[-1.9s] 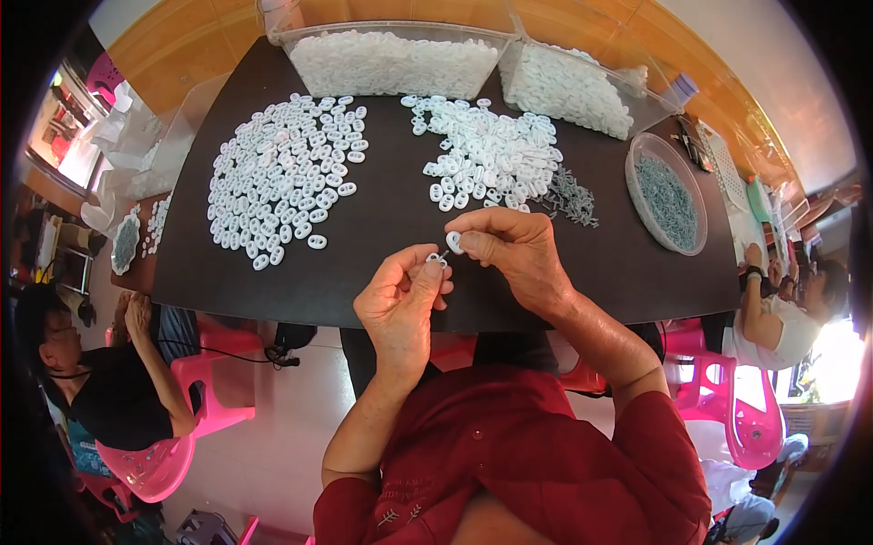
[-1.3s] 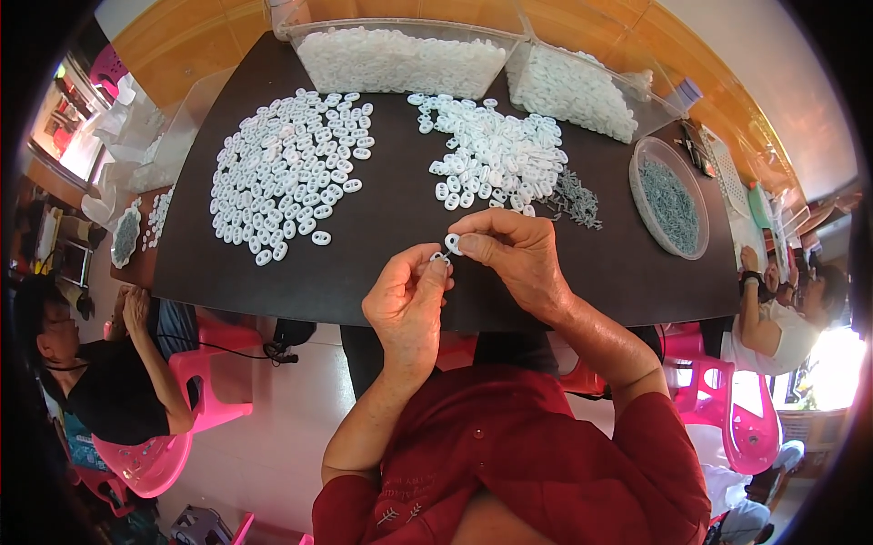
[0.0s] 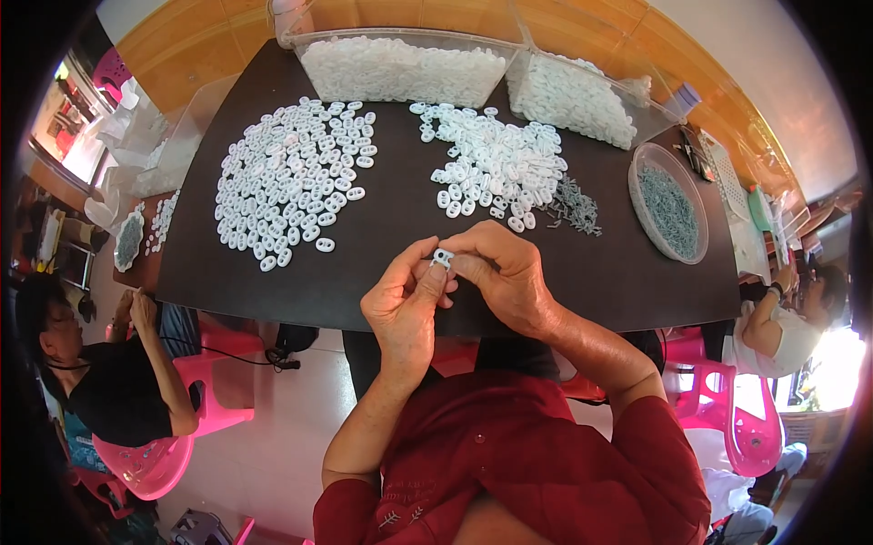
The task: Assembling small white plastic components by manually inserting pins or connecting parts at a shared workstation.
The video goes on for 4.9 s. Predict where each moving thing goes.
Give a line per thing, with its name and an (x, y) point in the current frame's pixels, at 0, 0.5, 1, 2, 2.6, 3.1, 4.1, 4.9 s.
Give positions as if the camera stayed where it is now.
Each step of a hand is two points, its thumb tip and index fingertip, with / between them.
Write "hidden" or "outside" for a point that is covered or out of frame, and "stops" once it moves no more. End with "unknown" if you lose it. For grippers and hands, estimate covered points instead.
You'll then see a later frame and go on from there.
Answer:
white oval plastic housing: (443, 256) (443, 257) (444, 262) (436, 279) (438, 294) (441, 285) hidden hidden
small white plastic insert: (438, 266) (444, 268) (447, 273) (439, 290) (441, 302) (440, 291) hidden hidden
left hand: (440, 266)/(436, 238) (433, 261)/(435, 243) (437, 269)/(435, 248) (422, 290)/(423, 267) (426, 303)/(429, 278) (427, 292)/(432, 268) (426, 180)/(424, 171) (441, 192)/(442, 178)
right hand: (457, 262)/(447, 245) (455, 268)/(447, 243) (453, 278)/(451, 252) (435, 297)/(445, 265) (441, 298)/(447, 279) (449, 286)/(450, 274) (580, 136)/(574, 127) (561, 232)/(556, 231)

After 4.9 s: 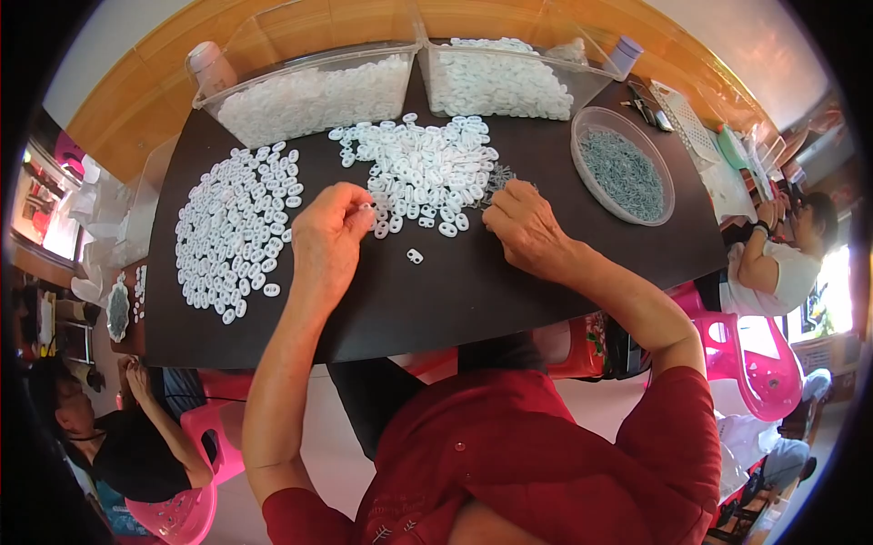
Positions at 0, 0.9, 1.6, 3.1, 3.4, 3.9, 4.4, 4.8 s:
white oval plastic housing: (396, 225) (396, 225) (396, 225) (396, 225) (400, 222) (397, 241) (383, 270) (381, 273)
small white plastic insert: (368, 206) (387, 284) (388, 296) (374, 292) (376, 289) (370, 286) stops
small grey metal spring: hidden (400, 283) (394, 292) (384, 286) (386, 285) (380, 282) stops
left hand: (368, 215)/(365, 200) (390, 285)/(390, 272) (388, 294)/(390, 289) (373, 290)/(379, 288) (374, 288)/(378, 285) (369, 286)/(373, 280) stops
right hand: (504, 224)/(497, 225) (413, 286)/(411, 270) (407, 291)/(403, 281) (415, 246)/(410, 240) (420, 216)/(408, 216) (404, 242)/(396, 239) (390, 262)/(381, 260) (388, 268)/(382, 263)

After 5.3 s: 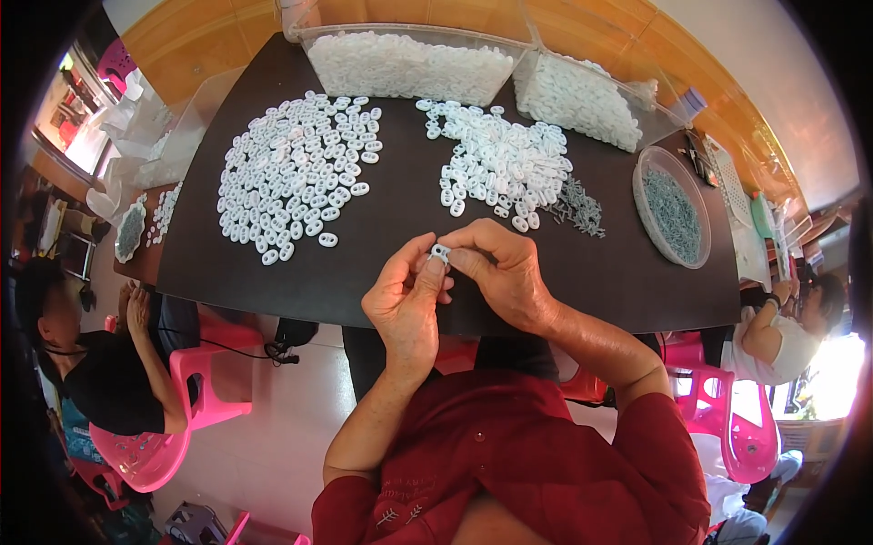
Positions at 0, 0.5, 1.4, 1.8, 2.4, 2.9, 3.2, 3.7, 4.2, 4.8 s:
white oval plastic housing: (441, 252) (445, 254) (441, 262) (448, 268) (445, 276) (440, 281) (440, 279) (436, 275) (433, 274) (426, 279)
small white plastic insert: (439, 262) (446, 266) (445, 276) (450, 279) (449, 287) (444, 293) (444, 291) (439, 290) (437, 288) (430, 290)
left hand: (436, 259)/(432, 238) (434, 257)/(436, 240) (432, 271)/(431, 249) (439, 278)/(438, 255) (437, 287)/(433, 262) (436, 294)/(429, 266) (436, 292)/(427, 268) (429, 289)/(421, 266) (427, 288)/(419, 265) (420, 288)/(415, 267)
right hand: (452, 259)/(444, 244) (458, 270)/(451, 248) (449, 283)/(449, 249) (455, 282)/(457, 253) (448, 298)/(455, 273) (458, 281)/(450, 263) (461, 277)/(448, 267) (457, 277)/(446, 264) (451, 275)/(446, 264) (447, 279)/(440, 268)

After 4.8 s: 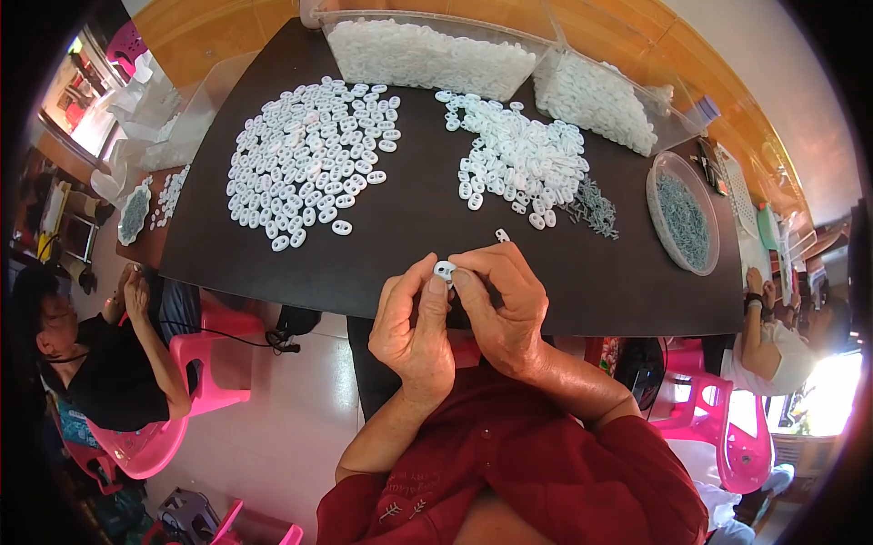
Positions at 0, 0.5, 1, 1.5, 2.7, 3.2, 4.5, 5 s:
white oval plastic housing: (445, 271) (446, 267) (447, 270) (450, 273) (472, 276) (476, 287) hidden hidden
small white plastic insert: (447, 283) (449, 280) (450, 281) (452, 285) (474, 286) (477, 297) hidden hidden
left hand: (437, 281)/(433, 259) (435, 277)/(433, 253) (439, 280)/(438, 249) (441, 285)/(440, 255) (456, 284)/(460, 259) (461, 298)/(465, 271) (464, 235)/(472, 220) (490, 243)/(500, 238)
right hand: (465, 273)/(459, 261) (457, 281)/(457, 256) (459, 283)/(457, 265) (458, 284)/(461, 259) (472, 286)/(483, 260) (471, 293)/(487, 272) (648, 66)/(651, 59) (601, 178)/(601, 170)

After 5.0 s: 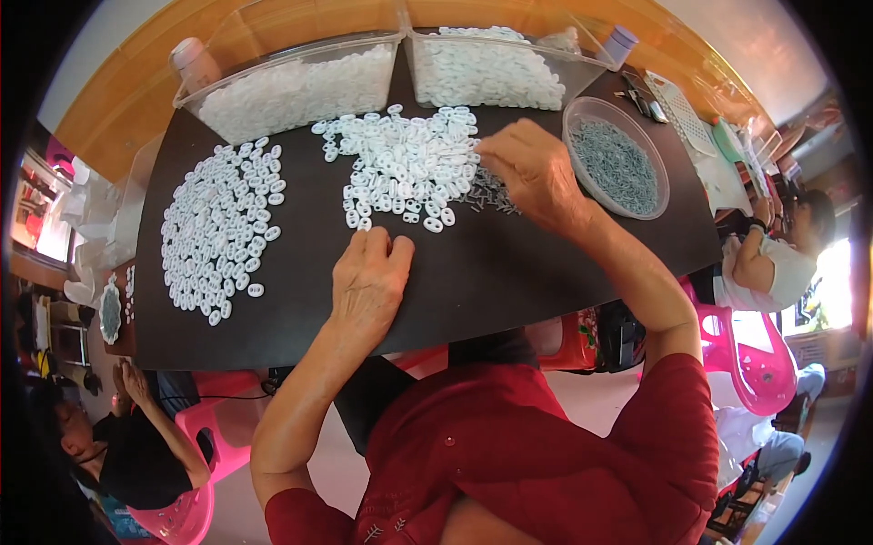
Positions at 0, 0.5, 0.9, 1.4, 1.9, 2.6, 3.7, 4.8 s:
white oval plastic housing: (364, 223) (364, 223) (364, 223) (364, 223) (364, 223) (364, 223) (378, 246) (386, 269)
small white plastic insert: (396, 258) (388, 268) (381, 277) (387, 293) (390, 296) (399, 288) (377, 292) (376, 285)
small grey metal spring: hidden hidden hidden (398, 290) (397, 292) (409, 283) (388, 288) (383, 278)
left hand: (395, 260)/(401, 254) (393, 269)/(388, 258) (386, 274)/(386, 271) (389, 293)/(392, 286) (398, 294)/(395, 293) (401, 287)/(401, 283) (376, 293)/(378, 283) (377, 288)/(373, 274)
right hand: (489, 156)/(486, 149) (481, 212)/(482, 210) (469, 226)/(473, 226) (409, 291)/(406, 284) (404, 293)/(405, 286) (418, 270)/(415, 264) (390, 249)/(383, 239) (396, 260)/(380, 256)

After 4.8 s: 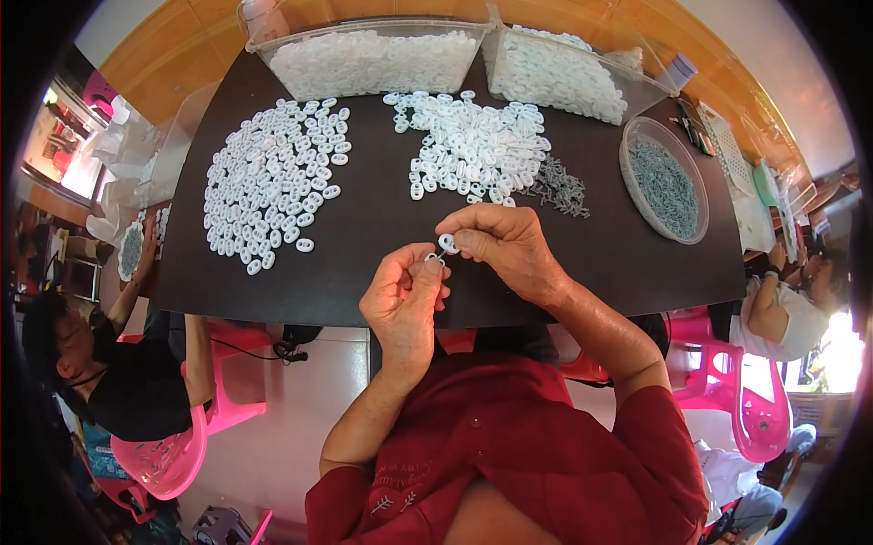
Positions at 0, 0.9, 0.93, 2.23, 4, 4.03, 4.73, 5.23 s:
white oval plastic housing: (449, 244) (436, 252) (435, 252) (431, 254) (428, 254) (428, 254) (415, 259) (417, 263)
small white plastic insert: (434, 259) (433, 262) (434, 262) (431, 266) (429, 264) (429, 264) (422, 270) (423, 273)
left hand: (435, 261)/(432, 247) (433, 258)/(426, 233) (432, 257)/(427, 233) (418, 266)/(406, 238) (424, 262)/(425, 237) (423, 262)/(424, 237) (405, 269)/(408, 243) (411, 272)/(411, 245)
right hand: (456, 238)/(441, 231) (450, 265)/(437, 247) (450, 269)/(438, 250) (446, 256)/(442, 251) (438, 270)/(437, 245) (438, 269)/(436, 244) (429, 273)/(426, 242) (427, 280)/(428, 252)

